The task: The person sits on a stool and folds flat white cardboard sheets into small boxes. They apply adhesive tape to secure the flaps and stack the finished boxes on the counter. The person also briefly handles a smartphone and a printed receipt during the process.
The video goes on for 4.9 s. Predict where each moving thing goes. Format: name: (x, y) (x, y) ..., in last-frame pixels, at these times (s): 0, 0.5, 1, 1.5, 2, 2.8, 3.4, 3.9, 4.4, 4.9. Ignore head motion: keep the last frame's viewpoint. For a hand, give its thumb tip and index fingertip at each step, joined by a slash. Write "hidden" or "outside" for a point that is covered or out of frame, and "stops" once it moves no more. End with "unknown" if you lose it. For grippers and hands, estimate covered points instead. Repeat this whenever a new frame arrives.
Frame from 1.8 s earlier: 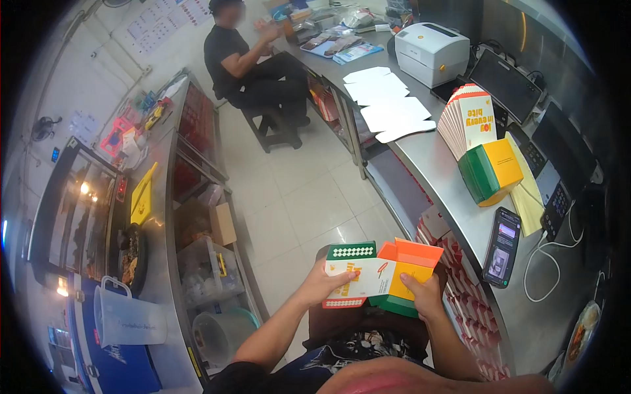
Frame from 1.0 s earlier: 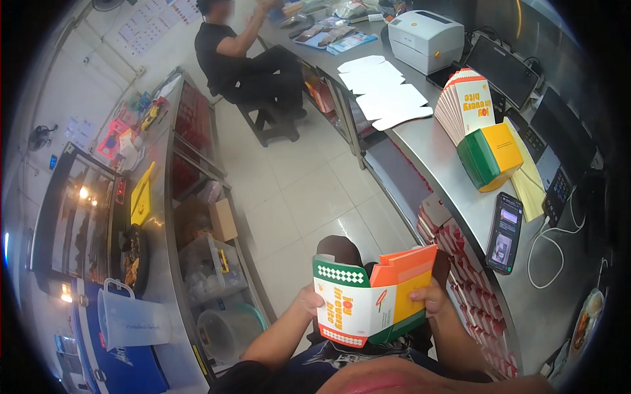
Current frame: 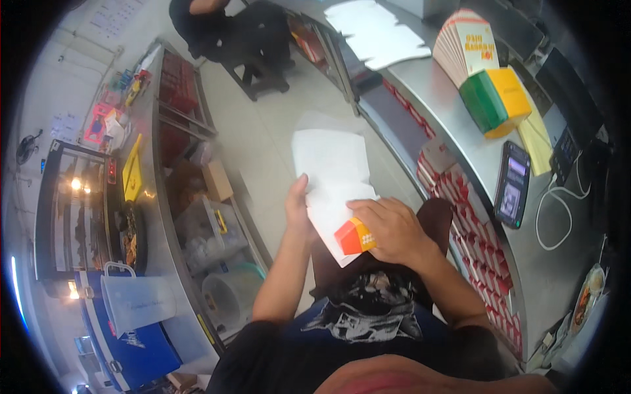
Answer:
stack of flat printed cardboard box blanks: (335, 192) (357, 220) (332, 246) (336, 241) (330, 241) (361, 224) (341, 215) (348, 216) (357, 218) (354, 223)
left hand: (303, 177)/(330, 166) (321, 222)/(343, 192) (319, 252)/(318, 229) (323, 239)/(324, 225) (309, 235)/(306, 218) (346, 193)/(337, 173) (315, 183)/(315, 160) (312, 179)/(326, 167) (321, 192)/(342, 185) (335, 203)/(335, 191)
right hand: (367, 234)/(357, 212) (352, 239)/(343, 211) (345, 285)/(336, 273) (342, 260)/(329, 239) (358, 201)/(366, 193) (364, 175)/(364, 164) (371, 182)/(375, 159) (358, 200)/(360, 176) (374, 195)/(373, 176) (365, 203)/(365, 179)

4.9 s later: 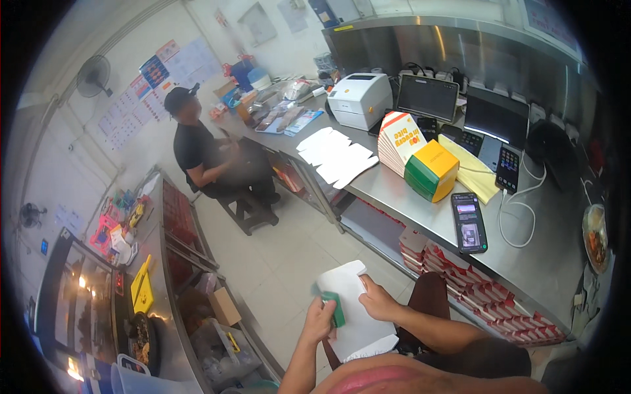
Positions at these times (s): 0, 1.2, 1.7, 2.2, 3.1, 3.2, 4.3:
stack of flat printed cardboard box blanks: (355, 313) (349, 338) (357, 342) (354, 348) (350, 338) (349, 339) (345, 326)
left hand: (334, 300)/(334, 293) (327, 321)/(328, 307) (337, 324)/(333, 314) (332, 330)/(327, 322) (312, 323)/(327, 319) (313, 322)/(328, 319) (308, 319)/(308, 312)
right hand: (360, 295)/(355, 277) (336, 301)/(328, 300) (346, 314)/(343, 310) (354, 319)/(346, 314) (376, 324)/(377, 322) (375, 324)/(375, 323) (465, 239)/(481, 224)

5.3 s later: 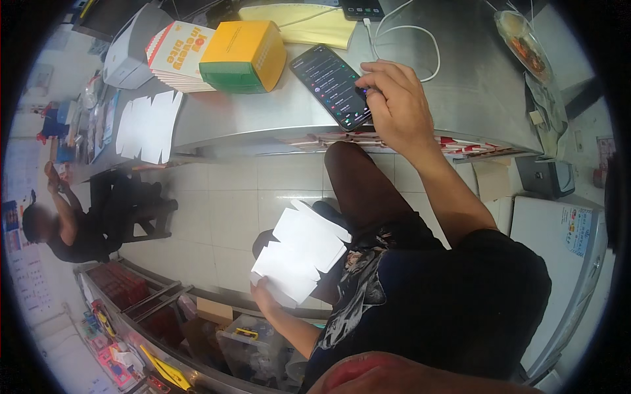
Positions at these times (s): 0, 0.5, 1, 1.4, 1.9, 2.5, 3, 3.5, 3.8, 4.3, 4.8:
right hand: (375, 93)/(366, 84) (373, 93)/(361, 80) (359, 105)/(348, 87) (357, 101)/(353, 80) (357, 102)/(352, 79) (349, 102)/(346, 73) (333, 91)/(329, 67) (378, 82)/(370, 72) (377, 82)/(367, 75) (373, 85)/(360, 74) (372, 86)/(362, 73)

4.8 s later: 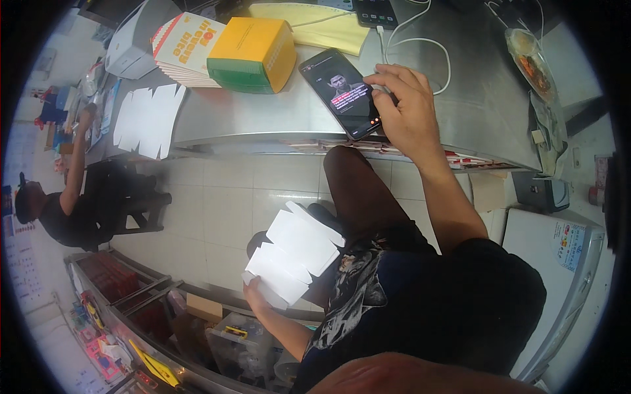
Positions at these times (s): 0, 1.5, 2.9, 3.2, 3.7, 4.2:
right hand: (380, 95)/(371, 81) (334, 76)/(324, 54) (359, 80)/(351, 57) (367, 78)/(354, 59) stops

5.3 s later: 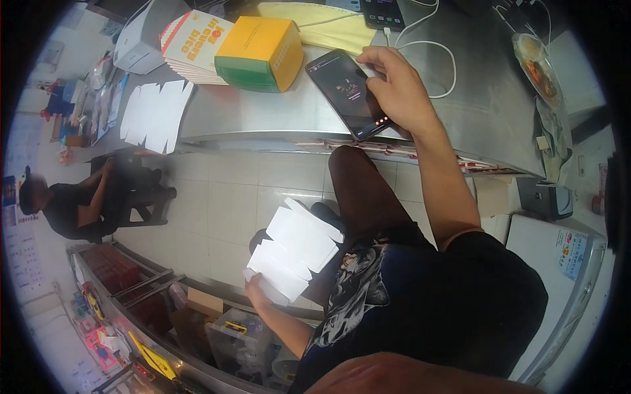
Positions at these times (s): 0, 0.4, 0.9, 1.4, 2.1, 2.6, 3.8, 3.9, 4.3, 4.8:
stack of flat printed cardboard box blanks: (294, 250) (294, 250) (294, 249) (293, 250) (292, 247) (287, 251) (298, 251) (300, 250) (303, 256) (238, 254)
left hand: (259, 274)/(255, 268) (259, 273)/(255, 268) (259, 273)/(255, 267) (259, 273)/(254, 268) (258, 272)/(257, 267) (258, 274)/(254, 268) (269, 273)/(255, 267) (269, 267)/(257, 261) (275, 282)/(272, 270) (232, 271)/(221, 258)
right hand: (375, 78)/(362, 59) (377, 76)/(362, 59) (376, 75)/(363, 59) (367, 81)/(361, 60) (365, 77)/(361, 54) (305, 213)/(298, 180) (277, 227)/(251, 206) (274, 246)/(250, 233) (282, 256)/(279, 251) (228, 235)/(221, 225)

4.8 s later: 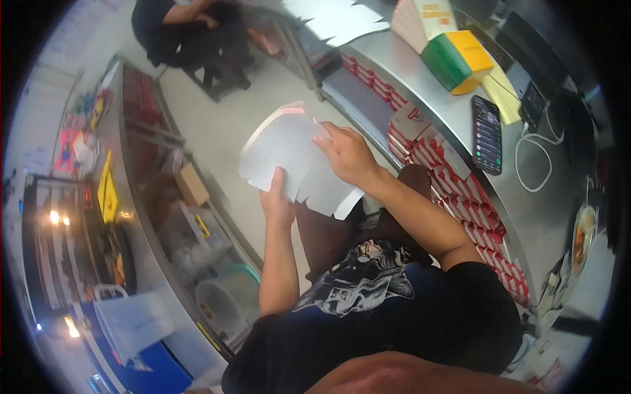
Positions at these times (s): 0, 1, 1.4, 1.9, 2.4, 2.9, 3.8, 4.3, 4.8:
stack of flat printed cardboard box blanks: (301, 163) (318, 183) (312, 185) (307, 198) (309, 203) (311, 203) (312, 199) (312, 201) (304, 200)
left hand: (280, 171)/(274, 156) (286, 159)/(279, 141) (295, 158)/(281, 141) (296, 172)/(294, 164) (291, 175)/(290, 166) (294, 174)/(292, 166) (294, 174)/(290, 164) (291, 175)/(288, 165) (282, 175)/(283, 168)
right hand: (316, 139)/(316, 128) (337, 170)/(335, 152) (329, 188)/(329, 166) (461, 148)/(468, 131) (489, 169)/(510, 139) (499, 161)/(508, 143) (492, 131)/(496, 118) (494, 137)/(490, 123) (500, 136)/(499, 123)

